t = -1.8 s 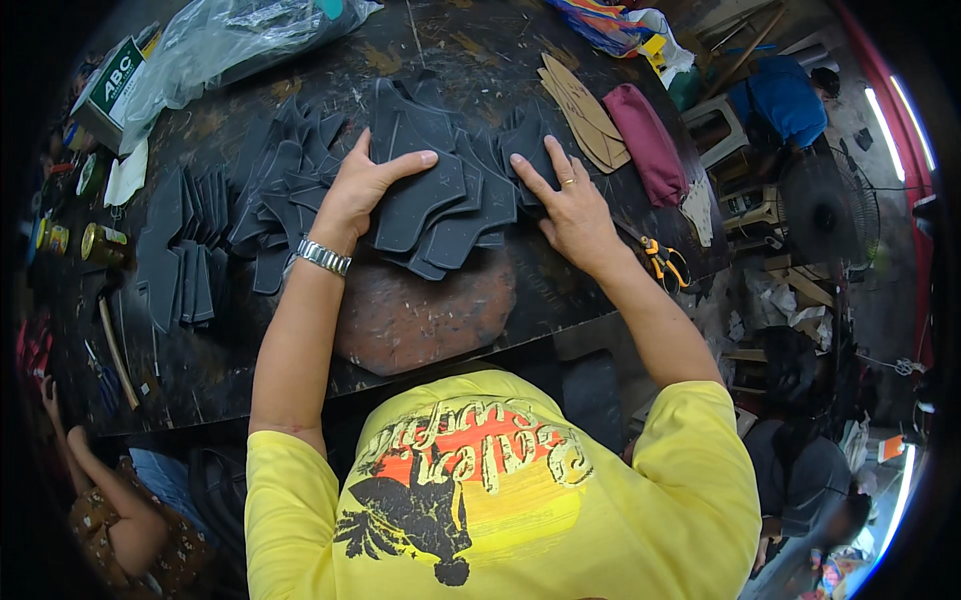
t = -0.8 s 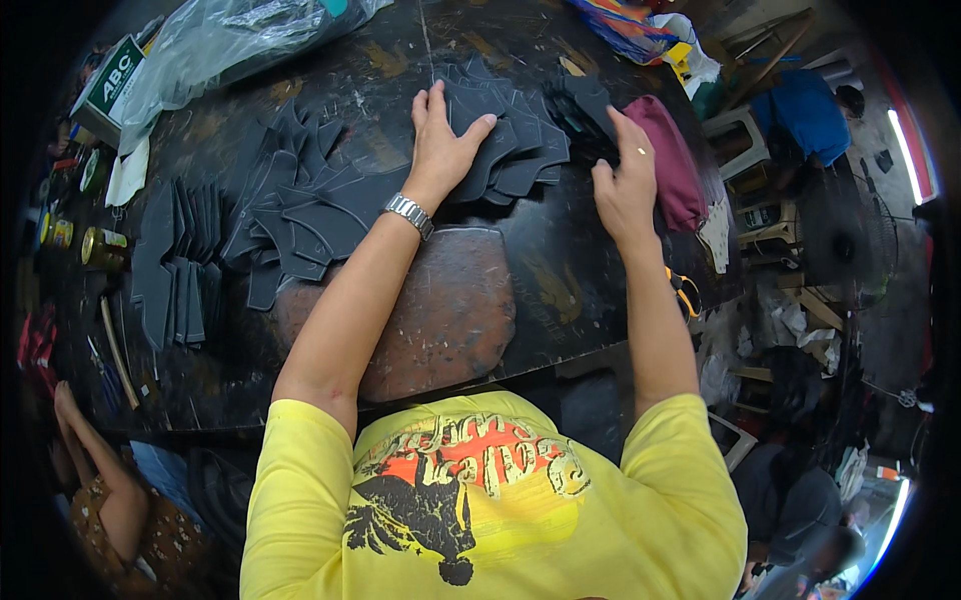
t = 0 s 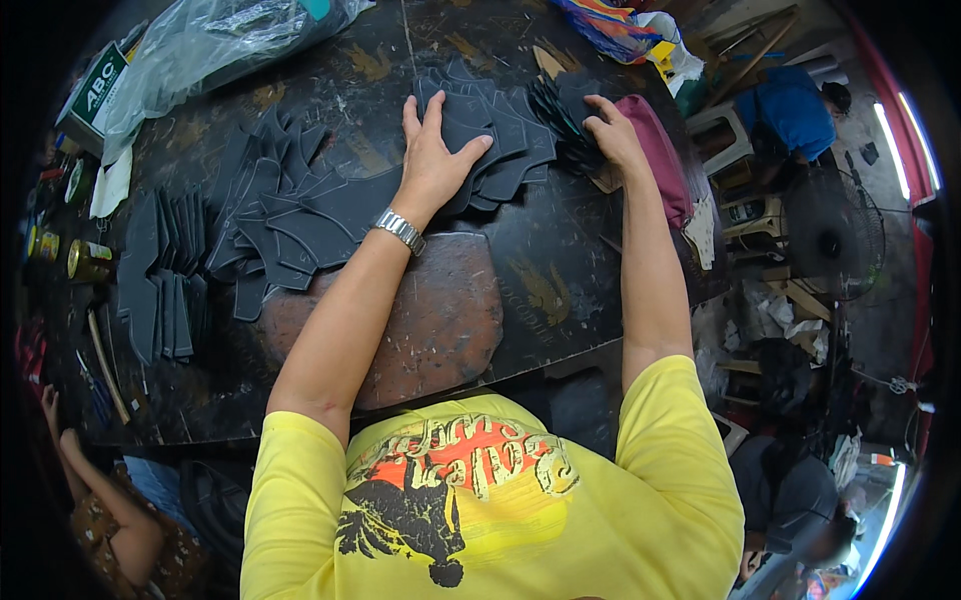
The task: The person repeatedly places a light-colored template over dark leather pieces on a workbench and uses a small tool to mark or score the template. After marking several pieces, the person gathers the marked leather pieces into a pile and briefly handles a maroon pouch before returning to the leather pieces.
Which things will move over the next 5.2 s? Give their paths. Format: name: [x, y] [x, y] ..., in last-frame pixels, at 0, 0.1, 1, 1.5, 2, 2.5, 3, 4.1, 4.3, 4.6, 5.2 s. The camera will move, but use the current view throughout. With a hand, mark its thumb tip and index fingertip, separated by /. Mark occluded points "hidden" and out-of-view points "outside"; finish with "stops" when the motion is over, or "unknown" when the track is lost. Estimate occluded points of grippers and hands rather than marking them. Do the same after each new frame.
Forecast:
large stack of dark leather pieces: [490, 138] [488, 137] [467, 143] [469, 145] [436, 147] stops
small stack of dark leather pieces: [568, 117] [565, 115] [523, 94] [528, 96] [531, 102] [535, 111] stops
bundle of curved dark leather pieces: [318, 225] [318, 225] [318, 225] [318, 225] [318, 225] [318, 225] [289, 244] [284, 236] [272, 243] [281, 246] [274, 261]
left hand: [489, 142]/[435, 93] [489, 145]/[436, 94] [490, 158]/[456, 101] [485, 161]/[454, 101] [469, 118]/[433, 89] [317, 243]/[304, 198] [306, 290]/[259, 239] [301, 267]/[242, 225] [312, 252]/[260, 213] [332, 248]/[281, 213] [330, 251]/[297, 204]
right hand: [581, 122]/[587, 100] [581, 123]/[580, 96] [533, 122]/[531, 99] [538, 122]/[540, 94] [554, 102]/[556, 90] [446, 212]/[436, 195] [366, 199]/[348, 153] [348, 222]/[331, 172] [354, 217]/[323, 161] [371, 211]/[329, 170] [340, 232]/[309, 201]

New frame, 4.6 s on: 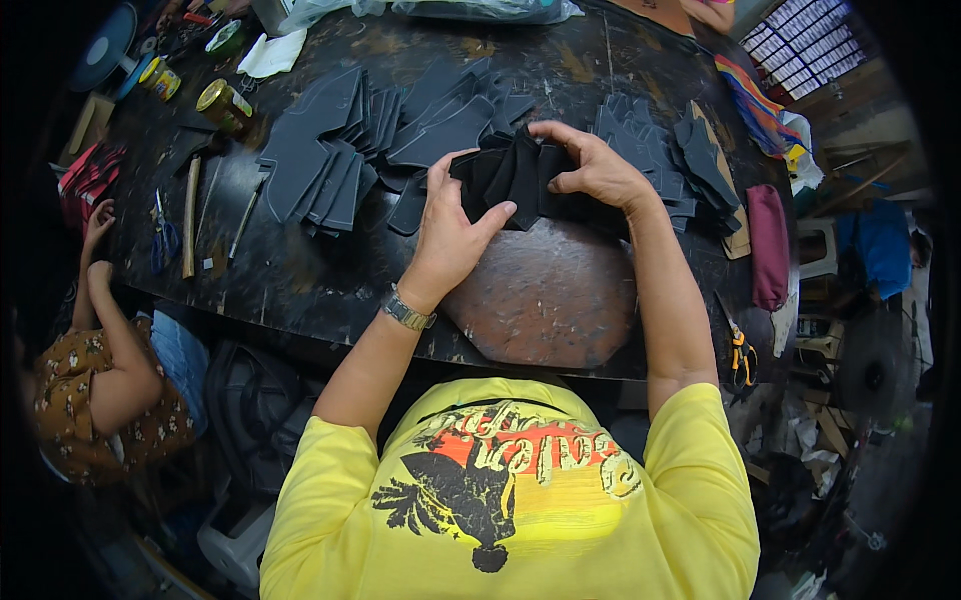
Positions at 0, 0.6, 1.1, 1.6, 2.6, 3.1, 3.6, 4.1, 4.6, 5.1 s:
bundle of curved dark leather pieces: [508, 177] [515, 183] [556, 138] [552, 168] [499, 160] [506, 159] [509, 155] [505, 134] [519, 141] [519, 141]
loose pile of long dark leather pieces: [446, 112] [446, 112] [454, 115] [462, 108] [465, 102] [480, 100] [496, 102] [478, 98] [454, 113] [454, 113]
left hand: [507, 205]/[467, 153] [513, 206]/[500, 152] [478, 131]/[461, 76] [480, 141]/[458, 90] [463, 78]/[457, 46] [482, 102]/[465, 72] [522, 131]/[497, 99] [495, 119]/[472, 79] [546, 154]/[549, 105] [625, 220]/[622, 172]
right hand: [551, 190]/[524, 138] [521, 195]/[504, 155] [553, 143]/[551, 139] [577, 175]/[558, 134] [531, 163]/[491, 105] [537, 164]/[494, 112] [546, 158]/[534, 109] [521, 172]/[502, 141] [584, 175]/[590, 135] [677, 181]/[692, 149]

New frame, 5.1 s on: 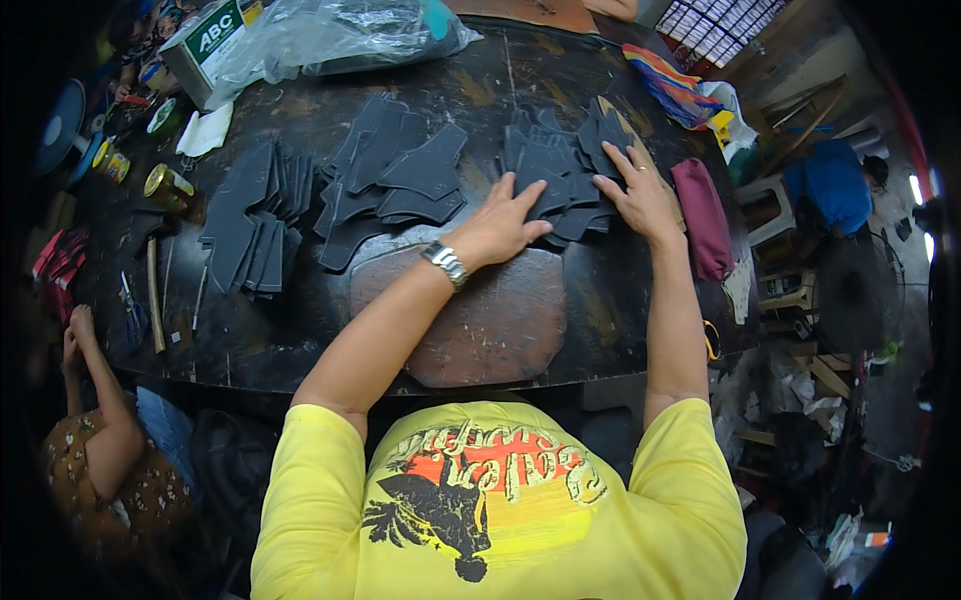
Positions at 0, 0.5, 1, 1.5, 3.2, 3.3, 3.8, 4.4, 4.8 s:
small stack of dark leather pieces: [605, 145] [605, 145] [605, 145] [605, 145] [608, 161] [607, 161] [603, 149] [586, 151] [586, 151]
clear plastic bag: [330, 40] [330, 40] [330, 40] [330, 40] [330, 40] [330, 40] [330, 40] [330, 40] [308, 48]
left hand: [546, 228]/[537, 183] [529, 246]/[522, 196] [434, 346]/[437, 305] [436, 345]/[438, 305] [425, 356]/[426, 318] unknown
right hand: [595, 179]/[605, 144] [605, 172]/[615, 143] [468, 325]/[456, 274] [465, 326]/[456, 273] [593, 148]/[573, 125] [597, 145]/[579, 125] [626, 136]/[621, 131] [504, 117]/[503, 88] [337, 52]/outside

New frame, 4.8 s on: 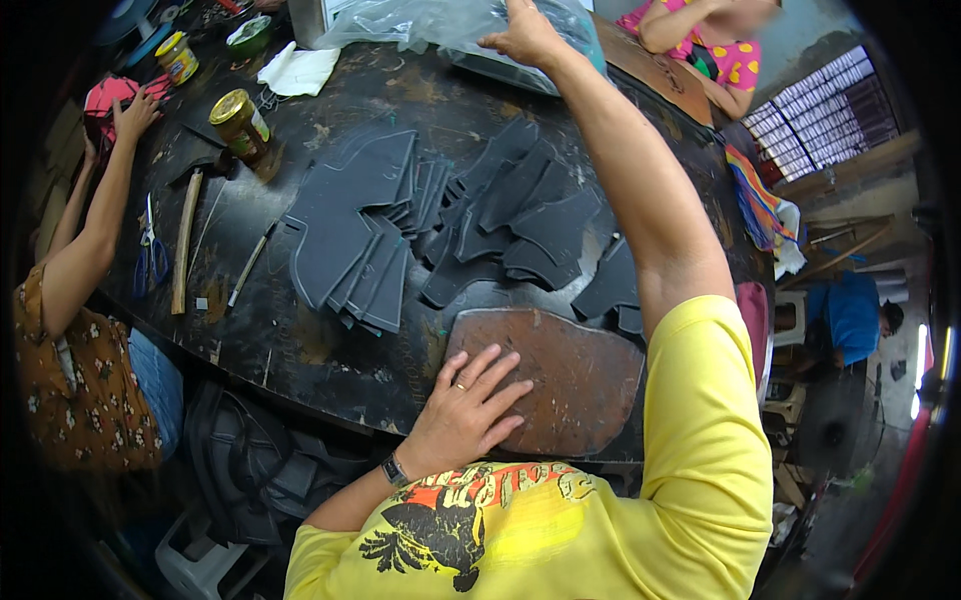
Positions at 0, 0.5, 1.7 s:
clear plastic bag: [451, 27] [479, 47] [562, 68]
left hand: [515, 422]/[525, 386] [515, 420]/[527, 389] [553, 140]/[549, 112]
right hand: [480, 45]/outside [587, 44]/[583, 40] [675, 61]/[673, 51]

